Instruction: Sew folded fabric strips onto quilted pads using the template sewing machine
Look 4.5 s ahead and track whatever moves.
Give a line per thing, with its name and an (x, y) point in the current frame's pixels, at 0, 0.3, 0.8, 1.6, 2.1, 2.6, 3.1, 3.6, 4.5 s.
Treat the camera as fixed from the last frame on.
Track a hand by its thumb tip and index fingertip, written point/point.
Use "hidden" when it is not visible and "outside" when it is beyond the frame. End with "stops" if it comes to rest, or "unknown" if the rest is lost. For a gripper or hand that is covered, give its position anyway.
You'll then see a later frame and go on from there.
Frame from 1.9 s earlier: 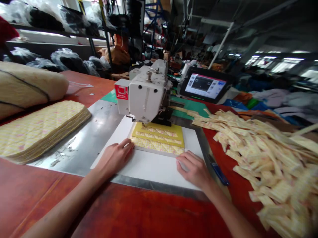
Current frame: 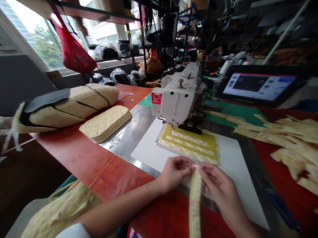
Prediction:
folded pale yellow fabric strip: (195, 205) (197, 214) (198, 212) (198, 138) (193, 136) (197, 137) (199, 137) (199, 134) (193, 133)
left hand: (198, 167)/(195, 167) (199, 169)/(194, 169) (199, 169)/(193, 168) (167, 147)/(167, 147) (162, 136)/(166, 137) (170, 138)/(174, 135) (171, 138)/(175, 137) (168, 135)/(169, 136) (173, 141)/(172, 144)
right hand: (196, 170)/(197, 168) (200, 169)/(199, 170) (202, 172)/(199, 171) (178, 134)/(177, 138) (177, 136)/(174, 138) (180, 137)/(173, 135) (187, 138)/(181, 137) (184, 132)/(179, 133) (202, 138)/(202, 142)

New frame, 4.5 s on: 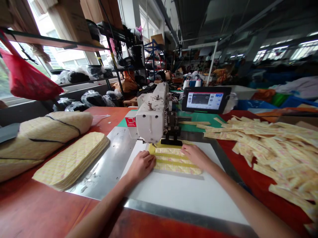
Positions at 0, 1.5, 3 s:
folded pale yellow fabric strip: (173, 147) (139, 150) (141, 146)
left hand: (156, 161)/(156, 165) (150, 158)/(150, 159) (157, 155)/(155, 154)
right hand: (182, 150)/(182, 154) (152, 158)/(154, 157) (169, 146)/(172, 146)

